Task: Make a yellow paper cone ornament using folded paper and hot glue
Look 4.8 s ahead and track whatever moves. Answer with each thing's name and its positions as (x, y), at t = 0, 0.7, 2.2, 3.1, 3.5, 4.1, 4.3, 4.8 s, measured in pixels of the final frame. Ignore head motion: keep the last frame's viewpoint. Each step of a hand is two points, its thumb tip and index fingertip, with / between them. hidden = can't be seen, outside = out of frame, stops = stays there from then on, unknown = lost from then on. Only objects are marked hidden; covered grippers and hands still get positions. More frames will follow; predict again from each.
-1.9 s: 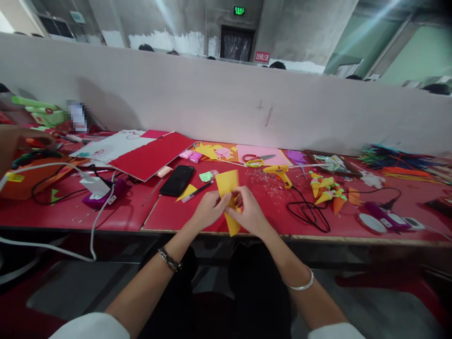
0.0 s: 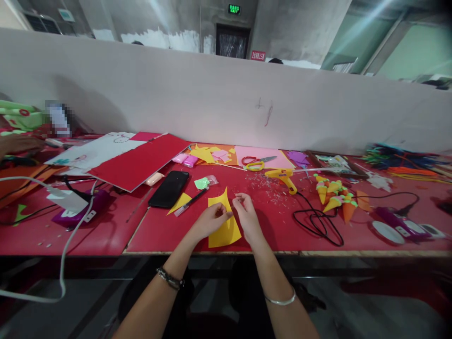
yellow folding paper: (224, 224) (225, 228) (231, 221) (247, 209) (258, 208) (245, 218) (246, 219) (247, 213)
yellow rectangular half sheet: hidden hidden hidden (207, 214) (196, 210) (207, 182) (207, 187) (207, 187)
left hand: (232, 210)/(226, 217) (229, 209)/(230, 217) (221, 181)/(209, 192) (206, 182)/(201, 192) (188, 178)/(185, 186) (193, 183)/(189, 165) (226, 209)/(233, 188) (241, 231)/(242, 206)
right hand: (234, 200)/(236, 197) (230, 202)/(229, 200) (248, 195)/(241, 197) (257, 194)/(253, 201) (272, 193)/(266, 196) (257, 199)/(259, 194) (256, 200)/(264, 191) (261, 223)/(247, 215)

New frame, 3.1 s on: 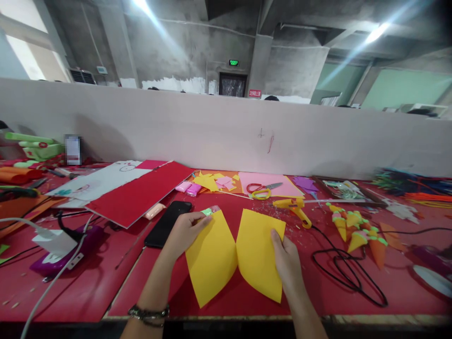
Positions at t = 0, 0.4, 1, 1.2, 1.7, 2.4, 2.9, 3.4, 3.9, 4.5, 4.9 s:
yellow folding paper: (259, 252) (271, 249) (256, 262) (257, 263) (258, 256) (258, 260) (252, 257) stops
yellow rectangular half sheet: (211, 257) (199, 250) (212, 214) (211, 221) stops
left hand: (211, 218)/(205, 230) (192, 213)/(187, 222) (197, 217)/(193, 197) (234, 251)/(241, 224) (253, 284)/(251, 245) (250, 278)/(253, 245) (253, 272)/(248, 238) (251, 269)/(244, 236) (252, 272)/(244, 236) (251, 277)/(249, 248) (249, 282)/(251, 252)
right hand: (270, 232)/(264, 240) (286, 230)/(279, 233) (269, 237)/(270, 229) (268, 238)/(275, 225) (277, 270)/(259, 259) (271, 263)/(271, 270) (251, 247)/(255, 252) (248, 243)/(254, 248) stops

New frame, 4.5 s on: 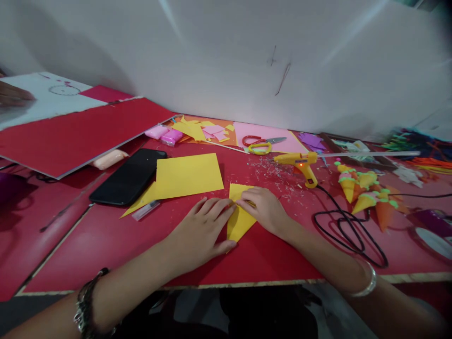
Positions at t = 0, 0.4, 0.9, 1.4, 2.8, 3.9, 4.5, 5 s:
yellow folding paper: (240, 215) (240, 216) (246, 211) (246, 212) (251, 242) (245, 240) (246, 237) (245, 236)
left hand: (238, 242)/(238, 209) (234, 248)/(241, 213) (230, 253)/(238, 211) unknown
right hand: (238, 201)/(244, 207) (239, 200)/(243, 206) (252, 257)/(233, 244) (262, 243)/(247, 235) (262, 304)/(250, 242) (253, 254)/(258, 252) (255, 258)/(259, 257) (250, 245)/(264, 253)

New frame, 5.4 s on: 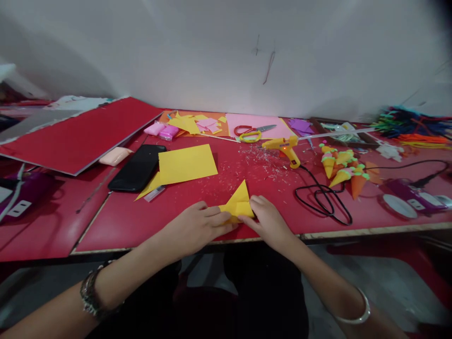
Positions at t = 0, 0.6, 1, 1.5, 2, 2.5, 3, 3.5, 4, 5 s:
yellow folding paper: (238, 204) (233, 209) (231, 210) (233, 212) (228, 219) (219, 214) (230, 205) (232, 203) (235, 205) (234, 209)
left hand: (216, 228)/(238, 225) (190, 233)/(216, 228) (190, 234)/(216, 228) (184, 235)/(214, 230) (178, 245)/(212, 234) (218, 215)/(229, 207) (236, 216)/(230, 197) (230, 201)/(231, 184) stops
right hand: (240, 214)/(249, 217) (245, 216)/(242, 200) (250, 226)/(226, 225) (278, 225)/(256, 219) (241, 220)/(233, 198) (242, 208)/(231, 210) (250, 187)/(240, 191) (244, 184)/(242, 175) (245, 190)/(241, 179) (248, 197)/(243, 184)

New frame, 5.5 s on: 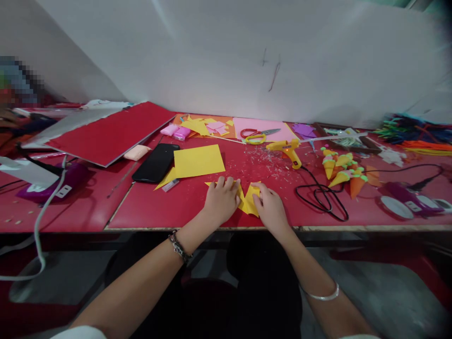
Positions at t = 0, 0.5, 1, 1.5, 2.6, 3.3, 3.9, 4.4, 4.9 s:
yellow folding paper: (239, 196) (239, 197) (239, 196) (231, 191) (231, 191) (231, 191) (231, 191) (229, 190) (230, 187)
yellow rectangular half sheet: (198, 161) (198, 161) (198, 161) (198, 161) (198, 161) (198, 161) (198, 161) (198, 161) (211, 153)
yellow paper offcut strip: (251, 200) (259, 201) (266, 206) (252, 181) hidden hidden hidden hidden hidden
left hand: (238, 194)/(240, 180) (238, 195)/(240, 180) (237, 194)/(239, 180) (246, 183)/(242, 187) (173, 159)/(167, 143) (179, 142)/(182, 146) unknown
right hand: (257, 194)/(252, 185) (264, 199)/(258, 193) (273, 202)/(267, 195) (259, 180)/(255, 169) (251, 195)/(252, 179) (249, 194)/(251, 177) (248, 194)/(249, 179) (237, 199)/(243, 175) (247, 195)/(240, 190)

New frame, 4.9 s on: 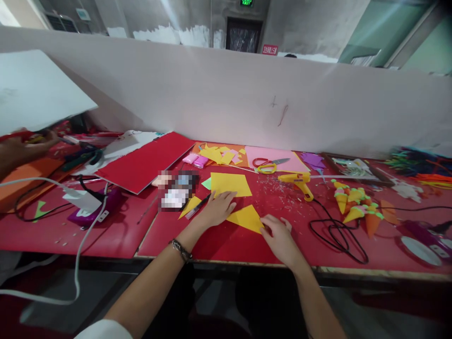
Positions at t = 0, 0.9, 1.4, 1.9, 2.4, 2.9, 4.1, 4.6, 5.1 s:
yellow folding paper: (247, 218) (246, 237) (244, 244) (246, 244) (247, 244) (247, 243) (241, 231) stops
left hand: (235, 203)/(239, 194) (239, 265)/(246, 236) (235, 261)/(245, 244) (234, 258)/(246, 244) (234, 255)/(246, 242) (233, 253)/(245, 241) (226, 231)/(223, 238) (224, 229)/(224, 231) (223, 234)/(236, 229)
right hand: (264, 228)/(256, 222) (267, 248)/(251, 237) (263, 253)/(259, 249) (261, 242)/(264, 251) (265, 235)/(265, 239) (268, 238)/(265, 240) (256, 230)/(260, 241) stops

